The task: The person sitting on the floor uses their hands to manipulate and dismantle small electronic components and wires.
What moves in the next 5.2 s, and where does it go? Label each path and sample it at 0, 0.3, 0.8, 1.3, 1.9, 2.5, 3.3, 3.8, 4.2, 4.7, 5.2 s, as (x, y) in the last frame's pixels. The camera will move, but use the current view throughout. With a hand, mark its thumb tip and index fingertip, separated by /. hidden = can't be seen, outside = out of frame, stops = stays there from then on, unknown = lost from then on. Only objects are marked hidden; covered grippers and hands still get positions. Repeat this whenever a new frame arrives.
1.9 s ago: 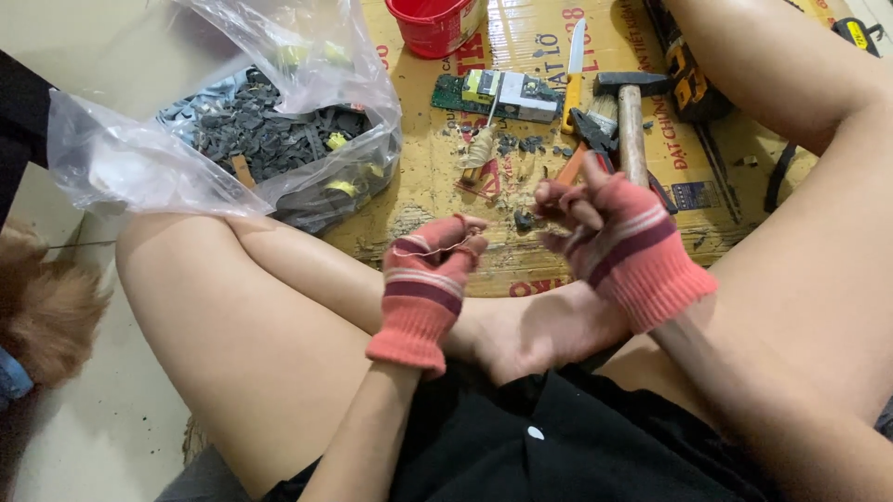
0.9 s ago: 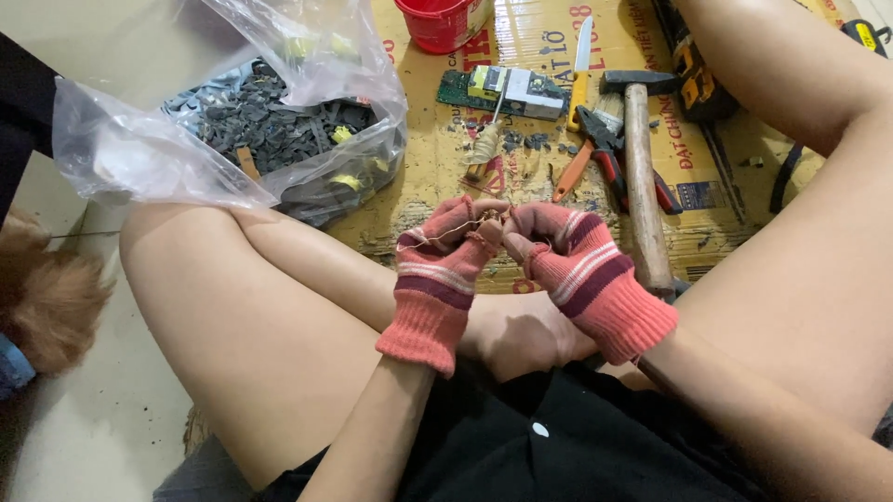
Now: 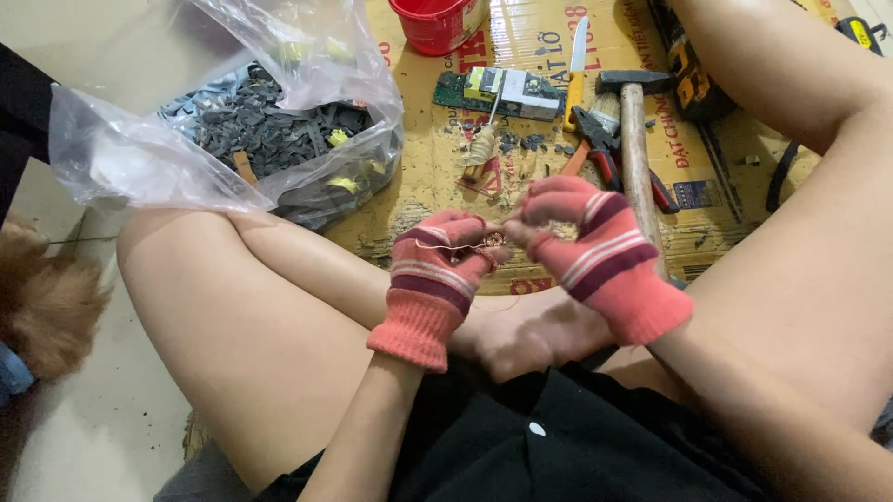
small ring coil wound with copper wire: (495, 240) (502, 240) (508, 262) (511, 253) (491, 239) (508, 225) (486, 247) (508, 235) (492, 248) (502, 256) (511, 242)
left hand: (509, 253)/(499, 232) (514, 253)/(504, 237) (510, 263)/(514, 255) (513, 263)/(512, 251) (502, 254)/(489, 235) (510, 237)/(501, 214) (496, 259)/(495, 248) (514, 249)/(506, 232) (485, 255)/(486, 254) (502, 268)/(505, 267) (514, 260)/(516, 248)
right hand: (504, 226)/(510, 227) (512, 221)/(517, 233) (503, 247)/(507, 261) (588, 143)/(584, 188) (512, 245)/(517, 249) (511, 234)/(521, 237) (484, 240)/(500, 241) (520, 219)/(503, 225) (502, 243)/(491, 216) (506, 254)/(497, 261) (532, 204)/(529, 201)

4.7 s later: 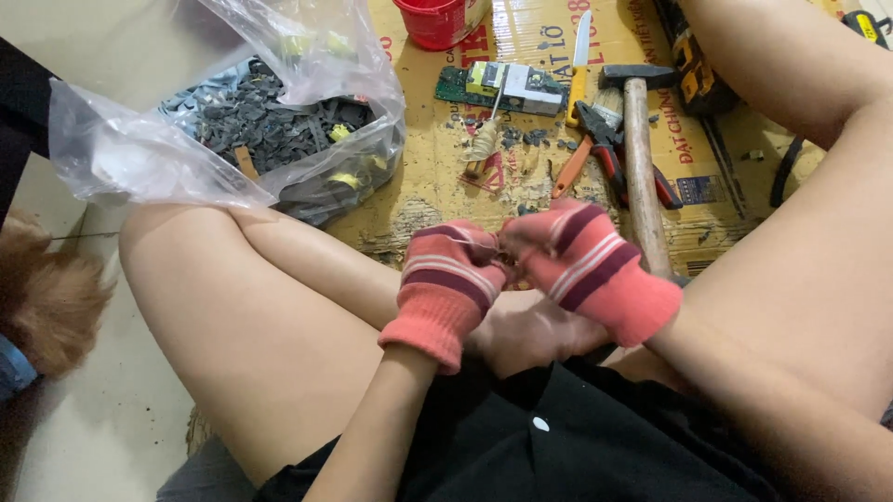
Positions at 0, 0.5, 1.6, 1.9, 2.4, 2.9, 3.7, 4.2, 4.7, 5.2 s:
small ring coil wound with copper wire: (504, 251) (513, 237) (487, 240) (492, 225) (496, 224) (502, 242) (498, 247) (505, 221) (465, 227) (489, 228)
left hand: (503, 263)/(506, 262) (516, 255)/(518, 243) (487, 252)/(482, 244) (511, 235)/(494, 220) (501, 239)/(495, 216) (507, 253)/(510, 231) (499, 261)/(500, 246) (516, 239)/(512, 229) (478, 237)/(441, 256) (499, 240)/(491, 237)
right hand: (508, 249)/(499, 256) (534, 199)/(531, 196) (494, 229)/(498, 234) (507, 223)/(508, 239) (510, 229)/(511, 227) (505, 223)/(520, 229) (519, 238)/(499, 234) (520, 190)/(523, 212) (644, 128)/(624, 121) (514, 231)/(519, 229)

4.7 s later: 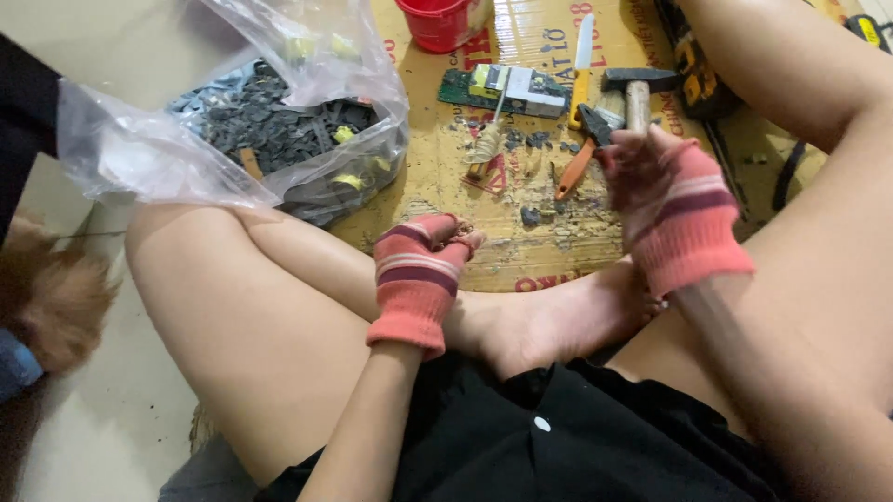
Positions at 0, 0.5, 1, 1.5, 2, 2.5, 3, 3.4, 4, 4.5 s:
small ring coil wound with copper wire: (465, 227) (489, 228) (505, 218) (502, 213) (508, 211) (499, 241) (502, 232) (496, 239) (503, 243) (490, 233)
left hand: (478, 238)/(441, 257) (498, 240)/(491, 237) (516, 228)/(509, 209) (512, 221)/(500, 203) (509, 219)/(508, 204) (508, 246)/(504, 236) (510, 247)/(509, 234) (506, 249)/(502, 247) (512, 255)/(508, 247) (498, 240)/(491, 236)
right hand: (642, 129)/(622, 122) (514, 231)/(518, 229) (513, 223)/(516, 235) (515, 223)/(505, 227) (500, 213)/(492, 207) (506, 236)/(517, 234) (510, 231)/(512, 229) (516, 238)/(515, 232) (509, 219)/(524, 232) (580, 193)/(548, 207)

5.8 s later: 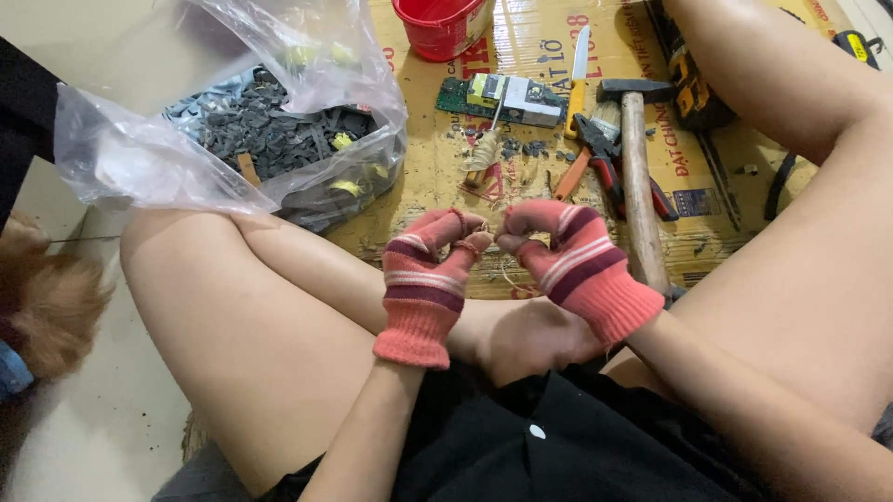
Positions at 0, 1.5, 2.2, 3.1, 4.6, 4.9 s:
left hand: (490, 235)/(486, 219) (488, 216)/(487, 203) (493, 210)/(499, 205) (489, 220)/(487, 197) (497, 229)/(496, 210) (505, 233)/(500, 216)
right hand: (502, 235)/(504, 235) (503, 232)/(499, 247) (504, 228)/(503, 228) (496, 219)/(500, 216) (490, 226)/(502, 231) (503, 222)/(516, 230)

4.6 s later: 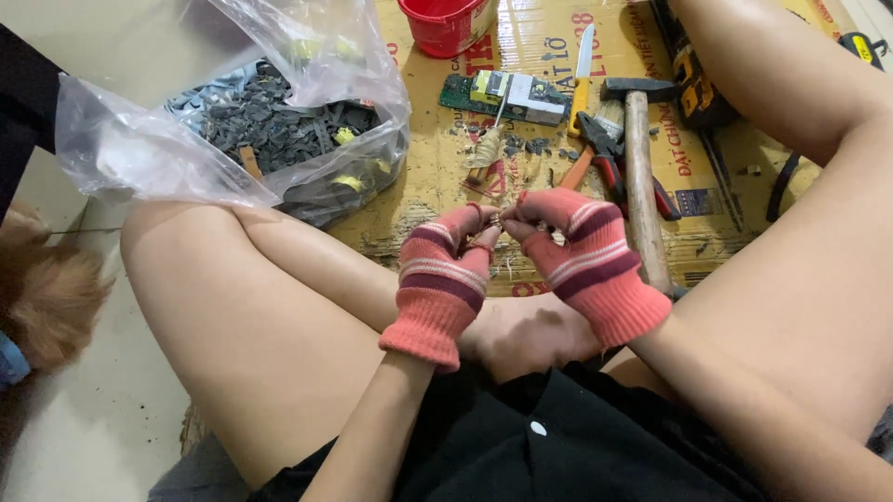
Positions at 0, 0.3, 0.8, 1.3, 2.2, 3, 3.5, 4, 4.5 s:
small ring coil wound with copper wire: (497, 220) (501, 220) (502, 225) (503, 224) (500, 232) (489, 234) (496, 250) (500, 228) (494, 231)
left hand: (499, 225)/(498, 206) (507, 229)/(502, 212) (503, 227)/(496, 209) (509, 235)/(517, 203) (477, 245)/(486, 236) (489, 242)/(490, 244) (484, 243)/(484, 244) (502, 235)/(499, 237) (496, 239)/(500, 237)
right hand: (493, 222)/(505, 227) (505, 218)/(518, 226) (511, 225)/(518, 231) (512, 211)/(510, 215) (503, 233)/(513, 247) (524, 218)/(521, 222) (498, 254)/(507, 247) (522, 226)/(511, 233) (518, 223)/(515, 217)

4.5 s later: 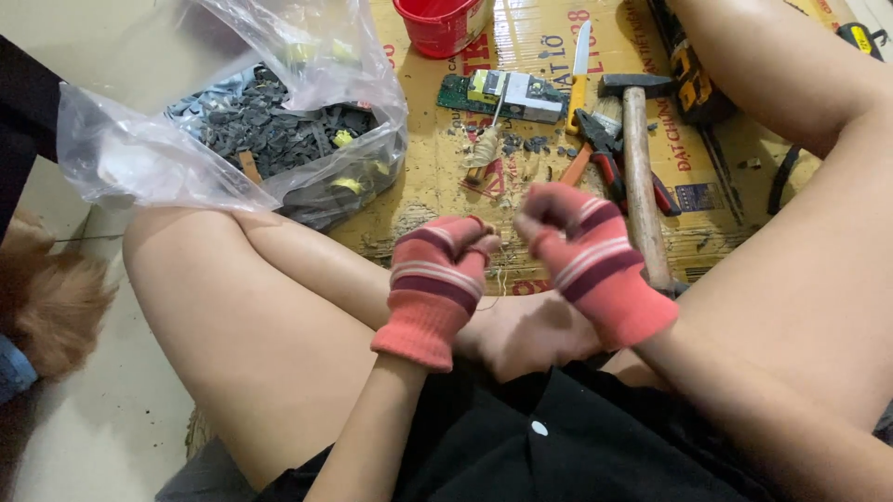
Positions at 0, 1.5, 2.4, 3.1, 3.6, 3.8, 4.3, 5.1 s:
small ring coil wound with copper wire: (491, 231) (522, 220) (503, 211) (501, 209) (499, 215) (487, 202) (486, 211) (507, 214)
left hand: (493, 239)/(497, 237) (426, 143)/(423, 167) (512, 212)/(512, 197) (500, 219)/(503, 205) (505, 226)/(514, 211) (485, 210)/(497, 195) (482, 207)/(482, 191) (506, 219)/(516, 211)
right hand: (514, 223)/(511, 217) (525, 223)/(518, 220) (517, 235)/(508, 227) (515, 211)/(516, 208) (512, 226)/(503, 217) (538, 211)/(550, 205) (504, 216)/(510, 214) (505, 230)/(503, 224)

